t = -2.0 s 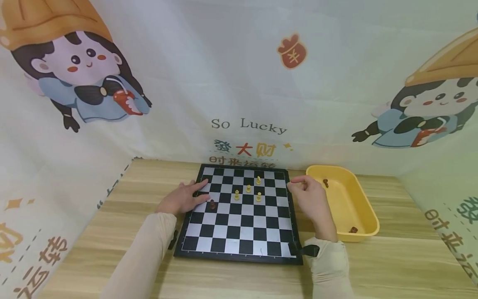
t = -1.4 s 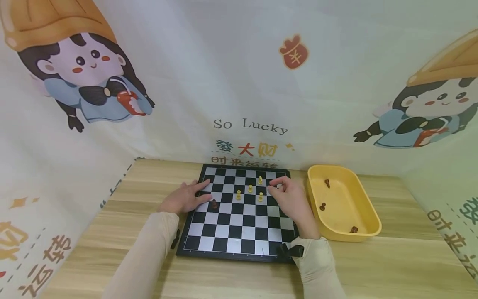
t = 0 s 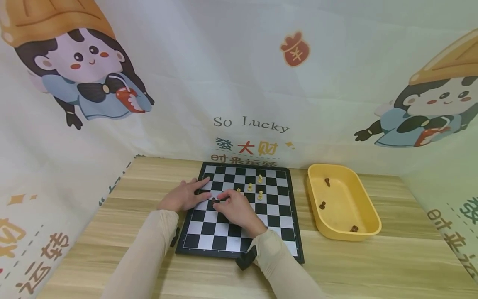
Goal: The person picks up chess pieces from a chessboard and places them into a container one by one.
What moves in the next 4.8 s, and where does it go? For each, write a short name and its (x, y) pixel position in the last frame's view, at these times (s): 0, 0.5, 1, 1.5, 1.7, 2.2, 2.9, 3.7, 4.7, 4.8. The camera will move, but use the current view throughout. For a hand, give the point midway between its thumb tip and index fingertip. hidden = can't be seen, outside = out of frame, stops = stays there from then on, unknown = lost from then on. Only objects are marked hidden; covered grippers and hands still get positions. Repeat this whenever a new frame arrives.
tall dark brown chess piece: (214, 202) (214, 202) (214, 203) (214, 202) (214, 203) (214, 202) (217, 199) (235, 188) (272, 178) (276, 177)
right hand: (212, 198) (211, 199) (209, 201) (210, 201) (210, 201) (210, 201) (213, 199) (228, 188) (261, 180) (265, 179)

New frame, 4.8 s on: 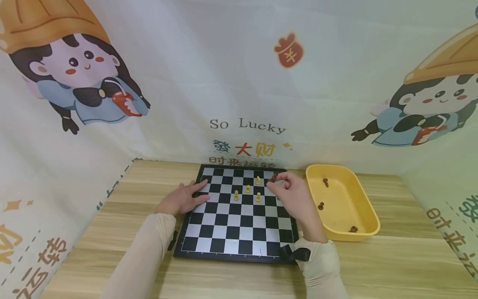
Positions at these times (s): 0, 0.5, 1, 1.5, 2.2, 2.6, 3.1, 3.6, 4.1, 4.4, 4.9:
tall dark brown chess piece: (273, 179) (294, 175) (321, 173) (343, 177) (334, 209) stops
right hand: (262, 181) (281, 177) (305, 175) (324, 176) (327, 177) (322, 177) (304, 175) (284, 177) (264, 182) (259, 183) (255, 189)

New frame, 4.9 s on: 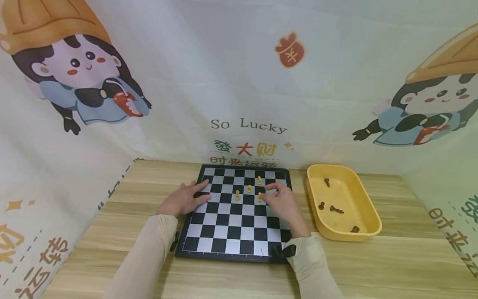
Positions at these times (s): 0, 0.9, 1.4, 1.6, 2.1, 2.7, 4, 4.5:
yellow chess pawn: (260, 197) (260, 196) (260, 197) (260, 196) (259, 197) (260, 196) (290, 177) (312, 174)
right hand: (256, 189) (252, 194) (251, 195) (252, 195) (252, 195) (253, 194) (279, 177) (297, 175)

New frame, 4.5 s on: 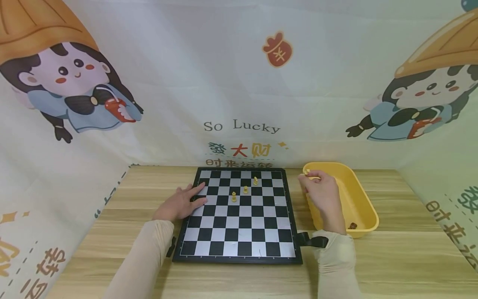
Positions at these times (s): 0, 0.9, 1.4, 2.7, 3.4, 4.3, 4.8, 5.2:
yellow chess pawn: (307, 173) (323, 175) (323, 175) hidden hidden (318, 209) stops
right hand: (292, 174) (306, 176) (307, 176) (314, 179) (291, 176) (256, 182) (251, 183) (250, 179)

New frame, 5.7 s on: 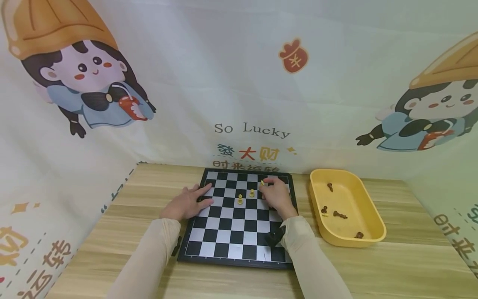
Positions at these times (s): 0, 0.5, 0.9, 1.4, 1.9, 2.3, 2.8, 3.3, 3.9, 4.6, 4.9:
tall yellow chess piece: (262, 184) (262, 185) (262, 184) (263, 184) (263, 184) (263, 182) (266, 180) (265, 181) (267, 183) (278, 184) (282, 183)
right hand: (255, 180) (254, 183) (255, 182) (255, 182) (254, 182) (255, 181) (257, 178) (256, 180) (258, 183) (269, 183) (272, 183)

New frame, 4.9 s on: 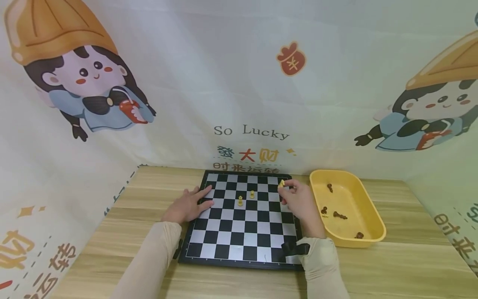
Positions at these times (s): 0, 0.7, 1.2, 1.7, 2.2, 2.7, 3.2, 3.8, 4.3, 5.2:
tall yellow chess piece: (282, 184) (307, 181) (320, 187) (322, 191) (326, 190) (336, 194) (347, 198) stops
right hand: (272, 184) (295, 181) (306, 186) (309, 190) (311, 190) (311, 188) (300, 185) (286, 184) (275, 186) (257, 196)

